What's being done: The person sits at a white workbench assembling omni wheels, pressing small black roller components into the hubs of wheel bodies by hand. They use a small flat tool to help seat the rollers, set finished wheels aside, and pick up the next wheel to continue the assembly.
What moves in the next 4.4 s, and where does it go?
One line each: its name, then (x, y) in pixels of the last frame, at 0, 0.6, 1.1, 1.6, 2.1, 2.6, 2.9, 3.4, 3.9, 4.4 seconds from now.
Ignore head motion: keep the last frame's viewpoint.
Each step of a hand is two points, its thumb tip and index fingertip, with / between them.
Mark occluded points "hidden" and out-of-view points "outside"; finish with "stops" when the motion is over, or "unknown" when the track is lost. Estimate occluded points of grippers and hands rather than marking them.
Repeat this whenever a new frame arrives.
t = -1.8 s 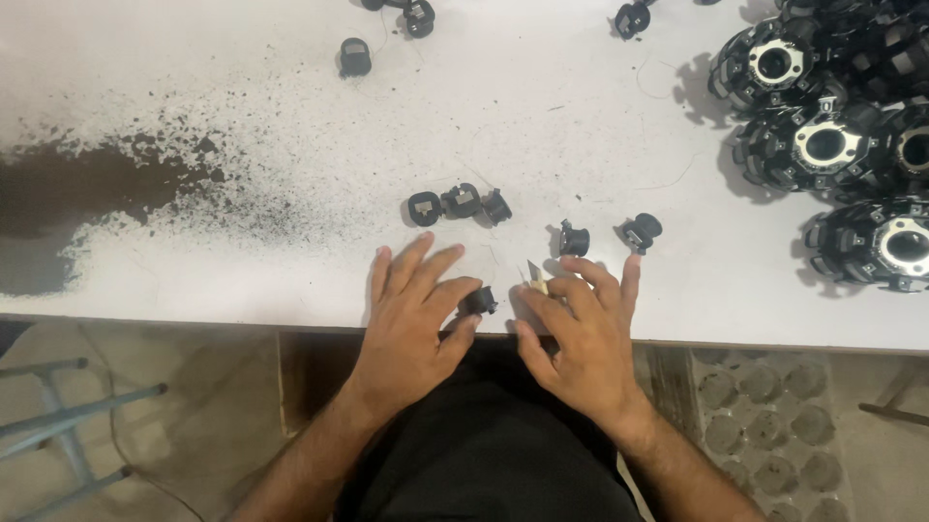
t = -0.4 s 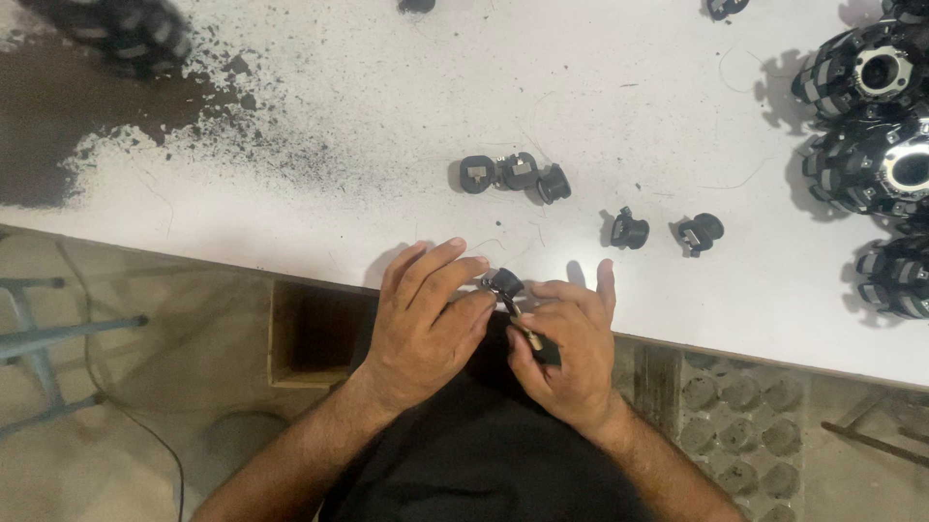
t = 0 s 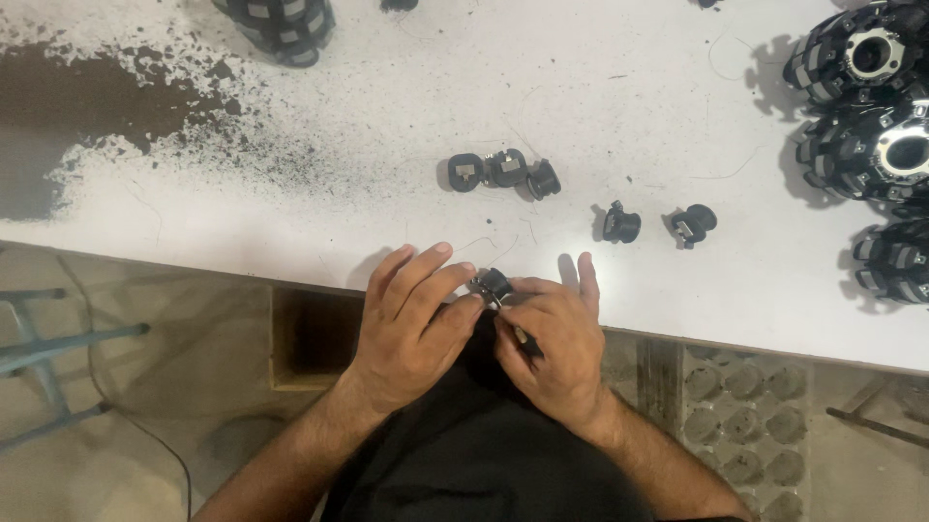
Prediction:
small blade with taped handle: (515, 328) (510, 330) (510, 330) (523, 291) (536, 251) (526, 256) (526, 258) (524, 261) (551, 325) (532, 328)
small black roller: (492, 284) (491, 285) (488, 289) (490, 288) (495, 285) (498, 281) (500, 284) (504, 291) (513, 296) (512, 290)
left hand: (475, 305)/(476, 298) (477, 306)/(471, 297) (474, 310)/(476, 297) (473, 308)/(475, 295) (488, 292)/(486, 261) (471, 297)/(473, 291) (462, 292)/(461, 287) (477, 294)/(476, 280) (489, 309)/(479, 303) (493, 307)/(484, 303)
right hand: (502, 321)/(508, 313) (501, 319)/(506, 315) (505, 320)/(506, 321) (507, 310)/(501, 313) (506, 309)/(519, 273) (497, 303)/(512, 270) (494, 306)/(511, 274) (499, 314)/(512, 279) (533, 329)/(545, 318) (523, 325)/(527, 318)

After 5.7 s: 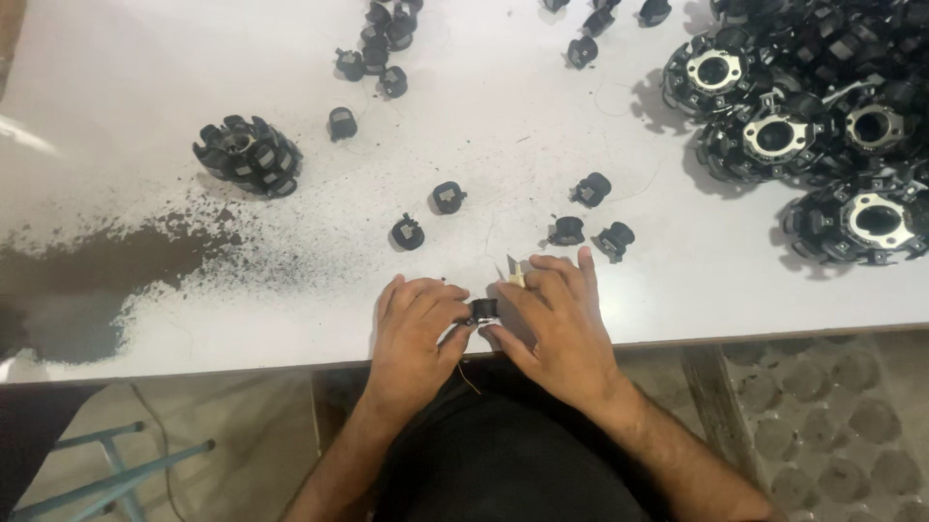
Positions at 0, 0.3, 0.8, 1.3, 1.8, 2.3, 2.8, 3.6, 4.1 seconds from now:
small blade with taped handle: (515, 274) (513, 288) (521, 294) (518, 357) (517, 361) (522, 363) (524, 358) (514, 338) (509, 283)
left hand: (466, 330)/(464, 314) (370, 366)/(368, 345) (475, 336)/(476, 326) (488, 345)/(482, 337) (489, 344)/(484, 343) (483, 341)/(478, 337) (485, 343)/(482, 337) (478, 347)/(469, 338) (464, 327)/(460, 315)
right hand: (492, 336)/(495, 290) (491, 339)/(506, 309) (500, 341)/(510, 307) (512, 360)/(519, 348) (505, 355)/(508, 346) (512, 360)/(517, 355) (518, 352)/(515, 349) (516, 342)/(512, 338) (492, 331)/(499, 299)

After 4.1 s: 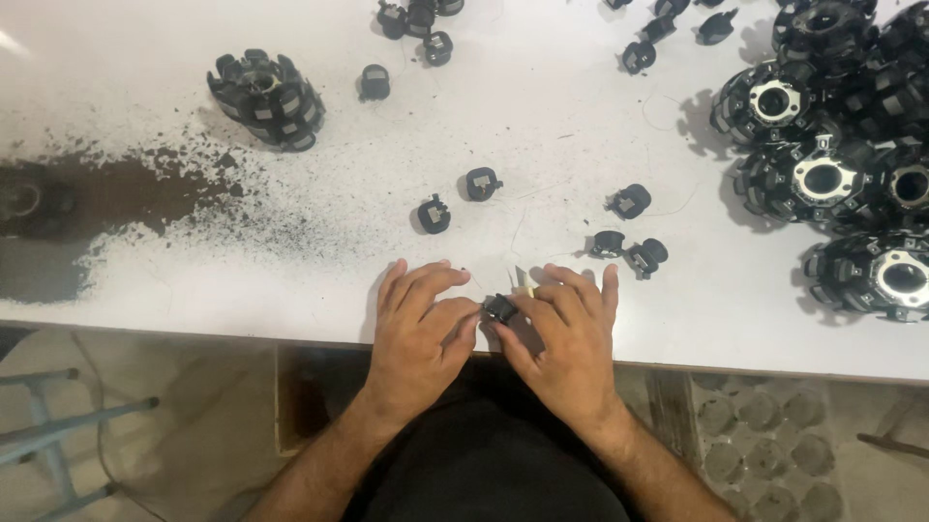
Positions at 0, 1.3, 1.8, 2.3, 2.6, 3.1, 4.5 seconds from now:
small blade with taped handle: (527, 283) (528, 355) (525, 365) (565, 340) (560, 301) (526, 289) (527, 365)
small black roller: (498, 309) (507, 325) (509, 328) (546, 297) (597, 232) stops
small black roller: (434, 216) (434, 216) (434, 216) (434, 216) (442, 217) (499, 316) (508, 321)
left hand: (473, 321)/(472, 308) (484, 336)/(481, 320) (484, 335)/(482, 324) (483, 292)/(472, 281) (460, 230)/(439, 207) (491, 338)/(470, 290) (496, 344)/(497, 340)
right hand: (500, 328)/(514, 297) (523, 361)/(536, 352) (513, 362)/(517, 351) (550, 322)/(555, 312) (562, 325)/(552, 313) (501, 340)/(514, 301) (518, 356)/(525, 348)

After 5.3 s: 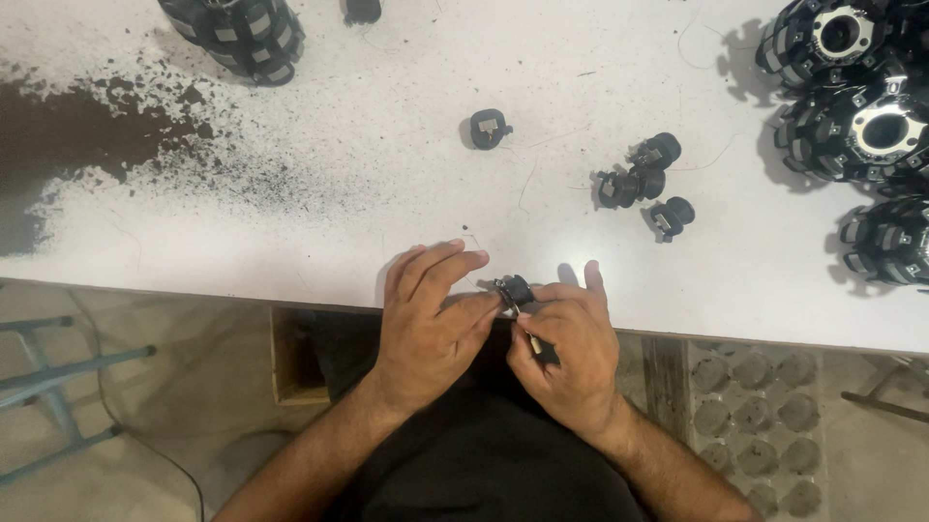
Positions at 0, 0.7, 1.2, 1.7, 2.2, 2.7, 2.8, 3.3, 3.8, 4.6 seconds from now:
small blade with taped handle: (531, 338) (528, 335) (567, 267) (539, 258) (529, 258) (557, 316) (543, 330) (541, 330) (596, 250) (544, 258)
small black roller: (514, 291) (511, 293) (515, 288) (517, 289) (517, 296) (524, 295) (525, 296) (526, 298) (636, 216) (636, 216)
small black roller: (488, 128) (488, 128) (488, 128) (488, 128) (488, 128) (488, 128) (488, 128) (488, 128) (495, 186) (508, 279)
left hand: (499, 310)/(495, 301) (495, 311)/(497, 298) (496, 299)/(492, 260) (486, 305)/(486, 292) (497, 295)/(492, 286) (502, 308)/(489, 303) (506, 308)/(493, 305) (509, 313)/(497, 310) (477, 121)/(529, 87) (492, 318)/(505, 276)
right hand: (519, 324)/(527, 322) (521, 323)/(521, 325) (547, 313)/(549, 286) (508, 309)/(524, 275) (511, 317)/(518, 280) (545, 320)/(555, 308) (538, 335)/(549, 322) (536, 333)/(538, 328) (597, 283)/(584, 271) (510, 305)/(529, 273)

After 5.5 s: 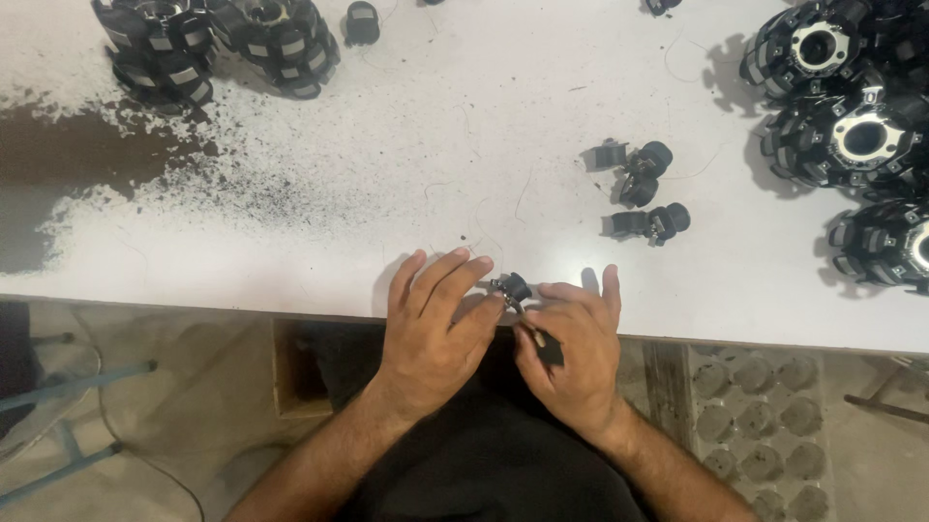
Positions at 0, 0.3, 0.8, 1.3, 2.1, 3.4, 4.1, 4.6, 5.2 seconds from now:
small blade with taped handle: (531, 329) (530, 331) (529, 335) (529, 337) (546, 255) (549, 294) (540, 336) (760, 265) (732, 260)
small black roller: (511, 289) (510, 288) (512, 287) (509, 287) (517, 286) (517, 296) (522, 298) (660, 254) hidden
left hand: (496, 313)/(499, 300) (493, 309)/(494, 303) (503, 303)/(497, 299) (496, 307)/(496, 298) (504, 280)/(498, 268) (498, 312)/(490, 306) (504, 314)/(496, 309) (611, 314)/(628, 237) (692, 33)/outside
right hand: (521, 326)/(530, 318) (519, 323)/(524, 313) (518, 325)/(526, 318) (523, 323)/(526, 322) (519, 309)/(529, 273) (531, 324)/(538, 307) (530, 332)/(533, 326) (743, 280)/(794, 271) (719, 280)/(762, 263)

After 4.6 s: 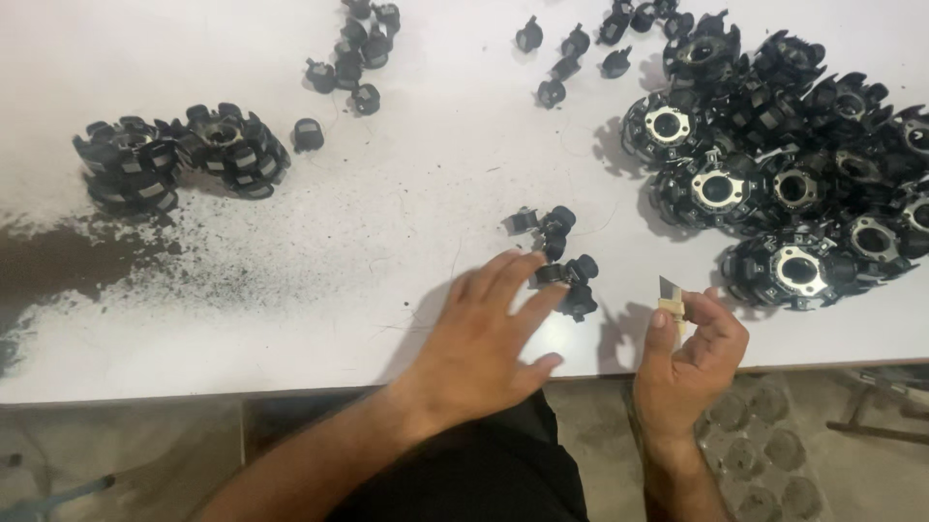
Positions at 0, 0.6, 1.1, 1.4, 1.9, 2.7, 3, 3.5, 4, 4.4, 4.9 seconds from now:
small blade with taped handle: (671, 300) (651, 299) (667, 313) (637, 303) (640, 285) (340, 316) (509, 290) (526, 294) (504, 299) (574, 290) (505, 345)
black wheel body with metal hub: (225, 138) (225, 138) (225, 138) (225, 138) (225, 138) (225, 138) (232, 140) (303, 204) (262, 250) (382, 324) (455, 338)
black wheel body with metal hub: (247, 171) (247, 171) (247, 171) (247, 171) (247, 171) (247, 171) (261, 168) (321, 231) (279, 275) (273, 261) (273, 261)
left hand: (547, 359)/(550, 288) (581, 121)/(575, 88) (639, 191)/(620, 173) (581, 85)/(564, 34) (458, 257)/(470, 218) (261, 227)/(191, 186) (209, 101)/(234, 102) (345, 260)/(289, 144) (302, 310)/(247, 182) (400, 379)/(367, 262) (463, 368)/(458, 335)
right hand: (660, 315)/(698, 302) (645, 317)/(676, 299) (659, 325)/(693, 314) (635, 314)/(653, 306) (638, 295)/(643, 295) (353, 330)/(351, 332) (514, 299)/(505, 299) (532, 305)/(530, 303) (506, 311)/(515, 300) (576, 304)/(589, 287) (500, 353)/(513, 339)

